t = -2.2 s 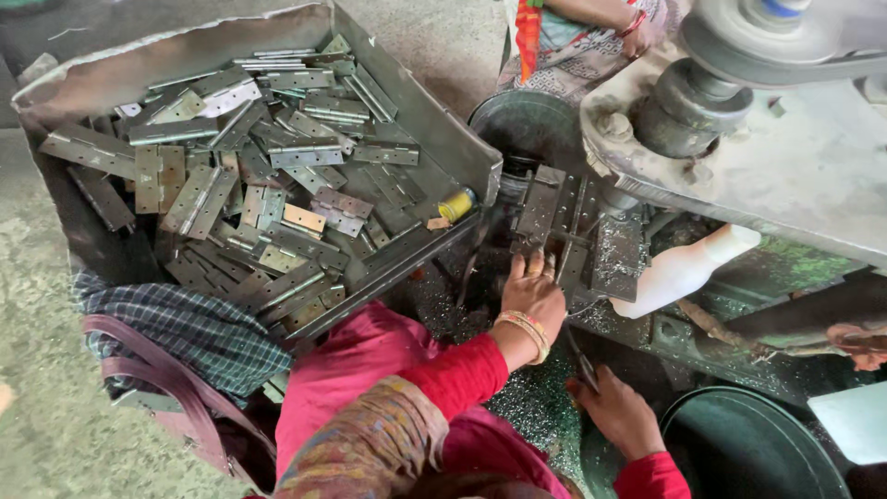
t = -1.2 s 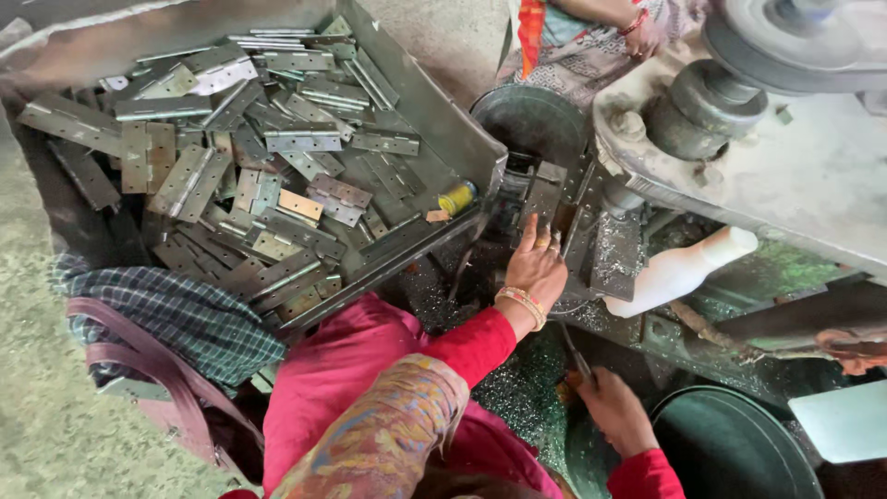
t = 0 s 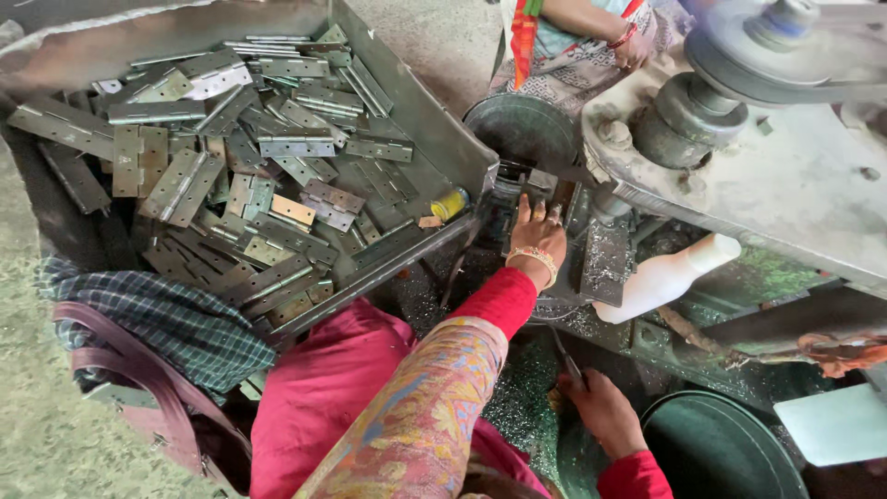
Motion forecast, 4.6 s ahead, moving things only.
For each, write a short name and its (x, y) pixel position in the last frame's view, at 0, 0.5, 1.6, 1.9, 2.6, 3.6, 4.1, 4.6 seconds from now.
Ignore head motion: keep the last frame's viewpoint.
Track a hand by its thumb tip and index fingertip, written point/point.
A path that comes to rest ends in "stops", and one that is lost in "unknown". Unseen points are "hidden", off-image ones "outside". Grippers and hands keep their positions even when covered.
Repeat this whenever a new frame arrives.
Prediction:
bent metal lever handle: (574, 371) (574, 366) (566, 387) (566, 389) (581, 370) (593, 375) (605, 417) (605, 417)
dark steel hinge: (565, 208) (561, 254) (559, 250) (562, 232) (568, 208) stops
pale silver steel hinge: (331, 204) (331, 204) (331, 204) (331, 204) (331, 204) (352, 218) (519, 277) (550, 300)
left hand: (555, 239)/(556, 224) (557, 299)/(547, 258) (544, 287)/(546, 270) (558, 268)/(551, 253) (560, 242)/(554, 242) (352, 218)/(359, 189) (522, 282)/(531, 258) (539, 309)/(542, 300)
right hand: (562, 388)/(572, 394) (569, 368)/(586, 359) (554, 390)/(568, 404) (560, 385)/(572, 397) (573, 386)/(578, 396) (583, 379)/(595, 379) (534, 337)/(542, 318) (531, 345)/(550, 301)

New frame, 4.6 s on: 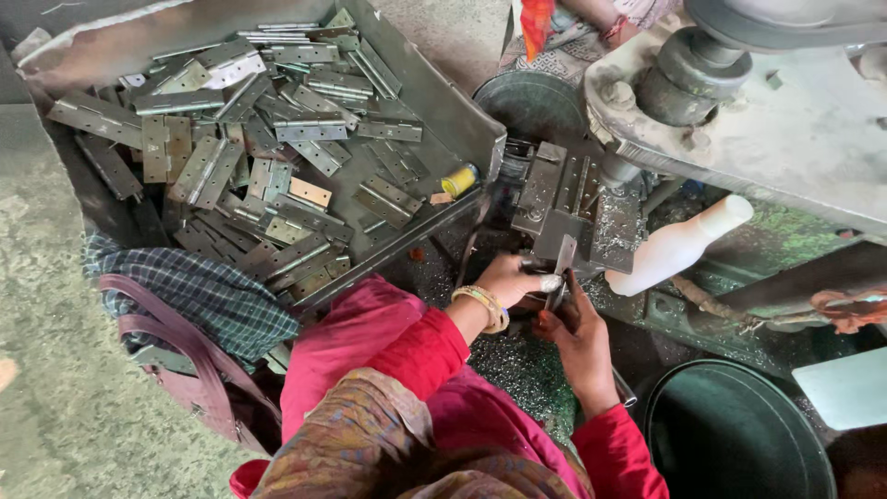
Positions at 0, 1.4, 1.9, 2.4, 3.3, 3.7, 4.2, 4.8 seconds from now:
bent metal lever handle: (619, 387) (581, 365) (586, 356) (592, 349) (591, 328) (594, 327) (592, 342) (581, 359)
pale silver steel hinge: (561, 270) (571, 221) (581, 198) (585, 183) (590, 221) (570, 223) (573, 211) (575, 197)
left hand: (552, 282)/(555, 274) (569, 239)/(571, 213) (571, 226)/(570, 221) (572, 209)/(572, 192) (594, 236)/(588, 220) (568, 265)/(561, 238) (563, 248)/(559, 238) (571, 227)/(567, 210)
right hand: (544, 317)/(562, 274) (576, 372)/(589, 376) (579, 371)/(590, 380) (583, 372)/(596, 375) (600, 324)/(615, 312) (595, 339)/(607, 335) (588, 358)/(599, 370) (577, 369)/(589, 376)

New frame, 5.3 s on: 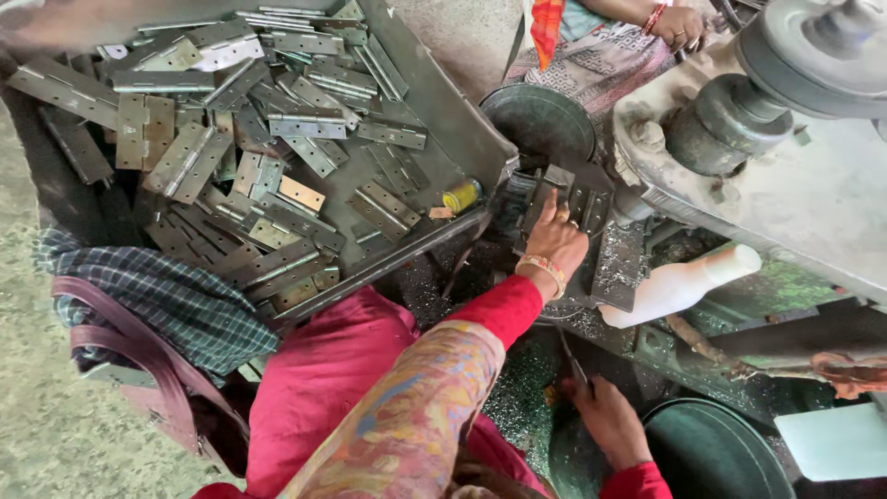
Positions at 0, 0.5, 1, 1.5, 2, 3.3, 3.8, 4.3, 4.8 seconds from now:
bent metal lever handle: (578, 374) (578, 379) (594, 365) (593, 366) (586, 365) (571, 390) (569, 388) (579, 370) (577, 360)
grey-brown steel hinge: (384, 209) (384, 209) (387, 195) (393, 222) (582, 291) (578, 232) (575, 236) (585, 214) (582, 239)
left hand: (573, 238)/(568, 233) (572, 240)/(569, 225) (406, 211)/(407, 199) (386, 218)/(392, 197) (572, 290)/(577, 283) (564, 274)/(556, 268) (564, 277)/(555, 275) (561, 263)/(559, 250) (564, 281)/(551, 253)
right hand: (569, 395)/(583, 401) (570, 395)/(582, 396) (596, 368)/(614, 345) (587, 373)/(607, 361) (574, 368)/(597, 359) (573, 394)/(583, 398) (564, 393)/(576, 401) (569, 389)/(582, 399) (589, 369)/(607, 358)

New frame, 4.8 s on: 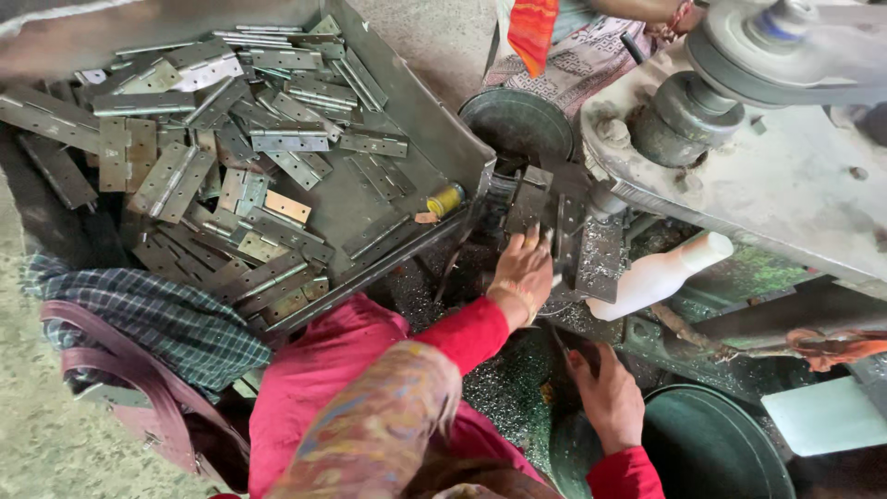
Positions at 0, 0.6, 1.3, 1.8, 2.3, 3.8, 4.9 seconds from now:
bent metal lever handle: (570, 355) (575, 362) (567, 376) (575, 360) (564, 382) (577, 373) (572, 359)
grey-brown steel hinge: (565, 236) (571, 246) (555, 246) (552, 242) (557, 226) (567, 205) (567, 205)
dark grey steel hinge: (377, 237) (377, 237) (377, 237) (377, 237) (377, 237) (377, 237) (549, 274)
left hand: (552, 278)/(538, 251) (573, 264)/(567, 263) (541, 286)/(536, 271) (535, 293)/(531, 285) (551, 271)/(546, 264) (502, 236)/(508, 217) (549, 309)/(543, 282)
right hand: (581, 362)/(598, 351) (579, 355)/(585, 349) (566, 385)/(572, 387) (564, 377)/(577, 388) (566, 379)/(571, 382) (560, 386)/(572, 390) (566, 370)/(586, 372)

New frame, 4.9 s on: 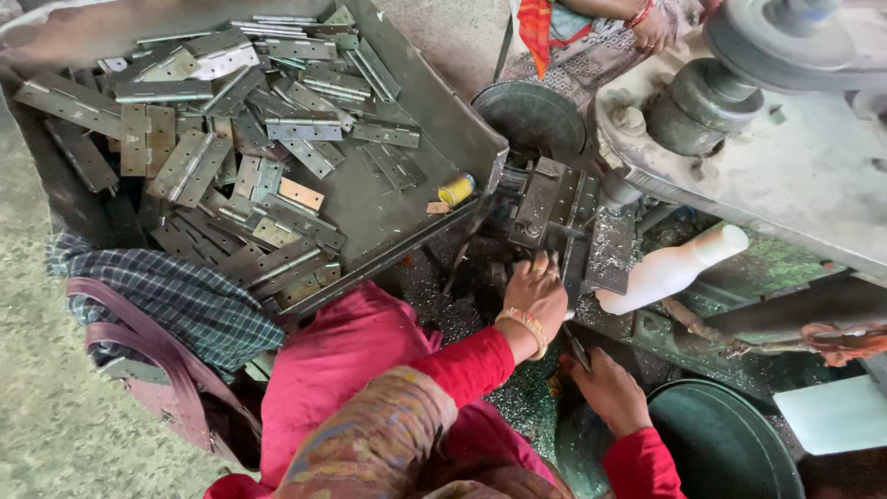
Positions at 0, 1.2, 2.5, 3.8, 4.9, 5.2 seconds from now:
bent metal lever handle: (579, 353) (580, 369) (585, 358) (582, 369) (580, 381) (580, 378)
dark grey steel hinge: (559, 266) (578, 213) (597, 227) (583, 205) stops
dull grey steel hinge: (395, 165) (395, 165) (395, 165) (395, 165) (402, 166) (411, 205)
left hand: (558, 302)/(552, 276) (566, 257)/(564, 253) (609, 243)/(609, 229) (566, 254)/(562, 250) (410, 163)/(424, 152) (396, 192)/(400, 192)
right hand: (574, 364)/(593, 367) (570, 381)/(583, 389) (592, 349)/(597, 343) (574, 381)/(581, 387) (553, 368)/(561, 372) (560, 377)/(571, 377)

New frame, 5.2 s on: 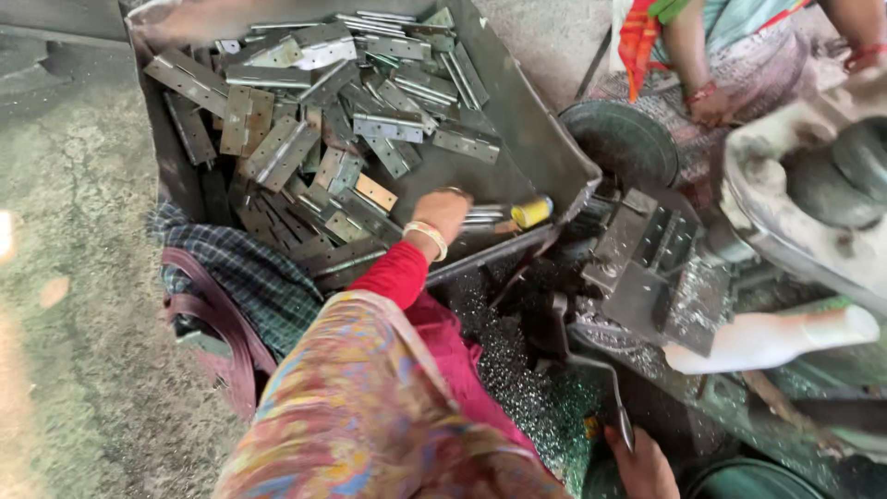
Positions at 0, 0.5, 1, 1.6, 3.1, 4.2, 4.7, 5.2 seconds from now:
bent metal lever handle: (625, 427) (623, 413) (613, 424) (617, 427) (639, 404) (615, 422) (632, 410) (619, 429)
dull grey steel hinge: (478, 216) (628, 296) (632, 274) (664, 245) (641, 293) (647, 267) (661, 239) (668, 239)
brownish steel hinge: (478, 226) (443, 231) stops
left hand: (465, 202)/(469, 201) (620, 336)/(617, 327) (607, 317)/(606, 308) (637, 288)/(636, 273) (610, 343)/(608, 321) (625, 309)/(618, 303) (639, 278)/(627, 285) (511, 228)/(519, 214)
right hand: (604, 422)/(615, 423) (609, 414)/(626, 426) (608, 429)/(615, 436) (616, 431)/(632, 433) (627, 419)/(648, 424) (611, 430)/(618, 442) (615, 429)/(628, 442) (608, 432)/(613, 429)

